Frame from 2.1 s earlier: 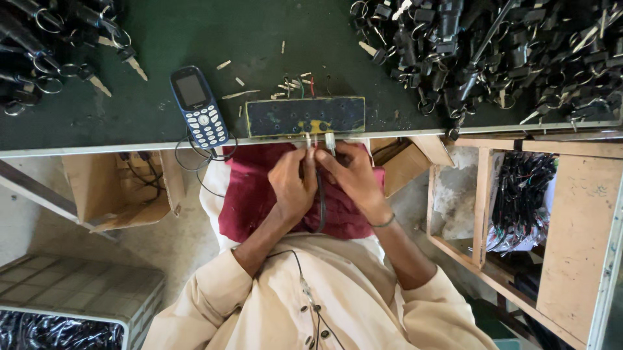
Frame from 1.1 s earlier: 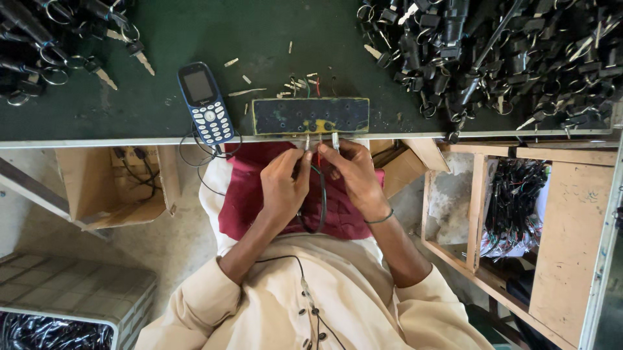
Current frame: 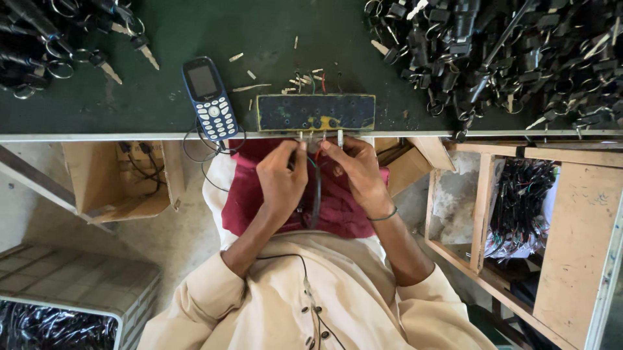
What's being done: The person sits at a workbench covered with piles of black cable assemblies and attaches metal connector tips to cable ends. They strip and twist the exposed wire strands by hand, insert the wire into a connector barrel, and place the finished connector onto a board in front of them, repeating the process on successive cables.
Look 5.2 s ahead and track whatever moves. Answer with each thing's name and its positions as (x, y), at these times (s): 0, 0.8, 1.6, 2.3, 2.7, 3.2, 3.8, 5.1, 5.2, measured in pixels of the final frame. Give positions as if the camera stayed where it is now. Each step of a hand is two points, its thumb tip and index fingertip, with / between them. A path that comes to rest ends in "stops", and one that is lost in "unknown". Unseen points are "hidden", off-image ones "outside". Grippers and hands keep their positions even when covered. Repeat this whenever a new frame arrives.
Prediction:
black ignition switch with cable: (316, 199) (316, 198) (315, 199) (322, 197) (307, 193) (326, 196) (325, 179) (317, 189) (318, 190)
black-headed keys on a ring: hidden hidden hidden hidden hidden hidden hidden (413, 151) (408, 165)
left hand: (302, 143)/(298, 150) (303, 146)/(299, 154) (311, 154)/(317, 177) (316, 150)/(328, 152) (312, 145)/(328, 148) (325, 219)/(341, 194) (341, 197)/(336, 177) (327, 204)/(330, 180) (328, 204)/(330, 181)
right hand: (326, 145)/(322, 148) (328, 143)/(324, 146) (325, 142)/(324, 152) (311, 182)/(314, 179) (334, 199)/(328, 183) (351, 206)/(348, 192) (528, 119)/(521, 122) (398, 154)/(388, 160) (386, 171)/(384, 167)

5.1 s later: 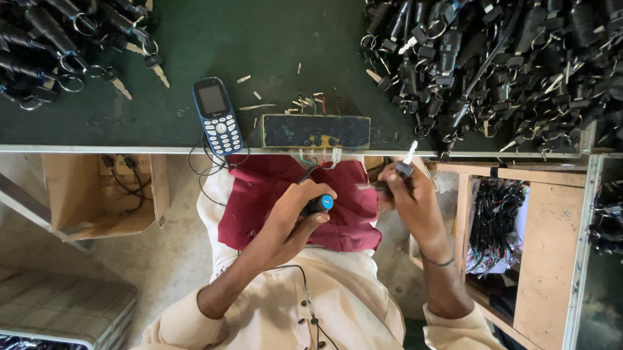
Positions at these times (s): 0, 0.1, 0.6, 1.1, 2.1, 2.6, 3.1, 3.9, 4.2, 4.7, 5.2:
black ignition switch with cable: (316, 203) (317, 204) (320, 205) (326, 222) (317, 215) (377, 281) (287, 198) (130, 52) stops
black-headed keys on a ring: (403, 169) (399, 181) (355, 202) (361, 207) (390, 248) (410, 276) (326, 205) (151, 61) stops
black ignition switch with cable: hidden hidden hidden hidden hidden hidden hidden (403, 161) (318, 200) (313, 188) (339, 167)
left hand: (326, 217)/(330, 194) (327, 217)/(330, 195) (328, 219)/(334, 197) (334, 233)/(345, 211) (327, 227)/(334, 204) (375, 296)/(403, 275) (69, 30)/outside (338, 174)/(334, 128) (316, 142)/(330, 150) (331, 172)/(348, 157) (340, 169)/(345, 183)
right hand: (390, 172)/(381, 177) (380, 187)/(378, 183) (374, 213)/(353, 195) (375, 206)/(355, 201) (376, 233)/(348, 203) (446, 223)/(410, 187) (530, 132)/(523, 127) (394, 148)/(399, 135) (332, 197)/(327, 172) (323, 184)/(321, 185) (343, 152)/(331, 147)

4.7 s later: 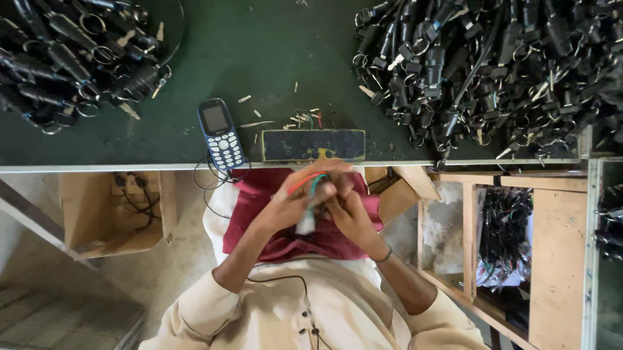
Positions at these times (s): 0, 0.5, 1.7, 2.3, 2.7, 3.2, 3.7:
black ignition switch with cable: (313, 199) (337, 178) (331, 203) (336, 200) (332, 208) (326, 208) (324, 213)
left hand: (327, 182)/(344, 168) (338, 180)/(344, 193) (343, 201)/(352, 182) (336, 199)/(342, 197) (336, 205)/(337, 203) (333, 207)/(335, 206) (327, 213)/(330, 210)
right hand: (324, 196)/(322, 197) (340, 164)/(329, 159) (362, 238)/(356, 230) (347, 177)/(334, 174) (339, 188)/(335, 184) (338, 189)/(328, 186) (335, 199)/(332, 201)

